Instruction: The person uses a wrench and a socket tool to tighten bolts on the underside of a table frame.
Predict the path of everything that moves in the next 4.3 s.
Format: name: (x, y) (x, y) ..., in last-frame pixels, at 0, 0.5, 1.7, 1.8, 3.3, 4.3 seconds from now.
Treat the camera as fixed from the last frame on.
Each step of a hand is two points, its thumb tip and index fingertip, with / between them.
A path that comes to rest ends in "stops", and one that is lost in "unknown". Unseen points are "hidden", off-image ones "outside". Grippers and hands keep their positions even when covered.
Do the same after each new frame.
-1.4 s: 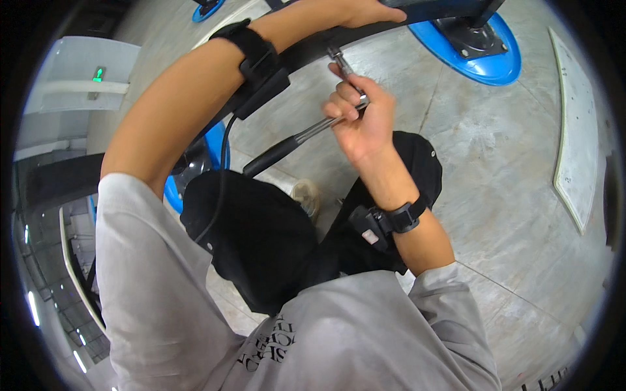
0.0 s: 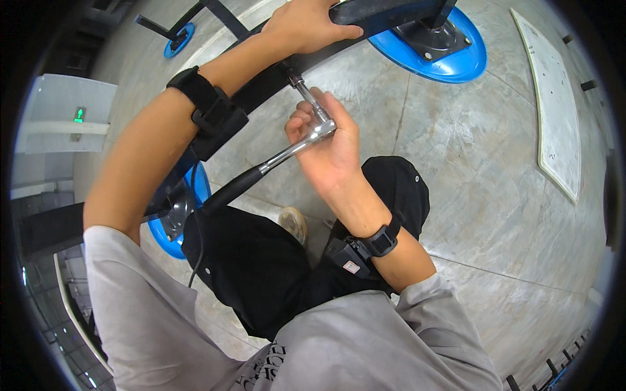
ratchet socket wrench with black handle: (291, 151) (301, 151) (291, 139) (296, 130) (340, 122) (327, 129)
right hand: (332, 93)/(317, 94) (354, 98)/(337, 103) (302, 138)/(321, 104) (301, 131)/(321, 104) (319, 129)/(345, 123) (310, 124)/(314, 135)

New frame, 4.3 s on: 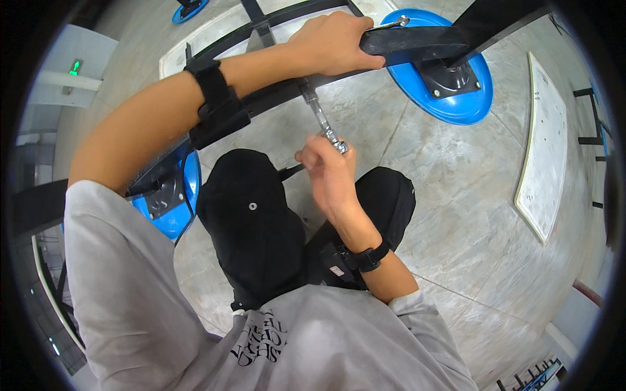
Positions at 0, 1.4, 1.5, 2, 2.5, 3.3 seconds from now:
ratchet socket wrench with black handle: (328, 147) (331, 145) (332, 142) (324, 152) (347, 134) (332, 140)
left hand: (380, 60)/(364, 36) (378, 69)/(369, 38) (379, 67)/(369, 36) (382, 61)/(374, 28) stops
right hand: (313, 139)/(314, 150) (325, 147)/(335, 146) (324, 143)/(334, 145) (329, 135)/(323, 136) (333, 138)/(330, 139) (327, 141)/(333, 136)

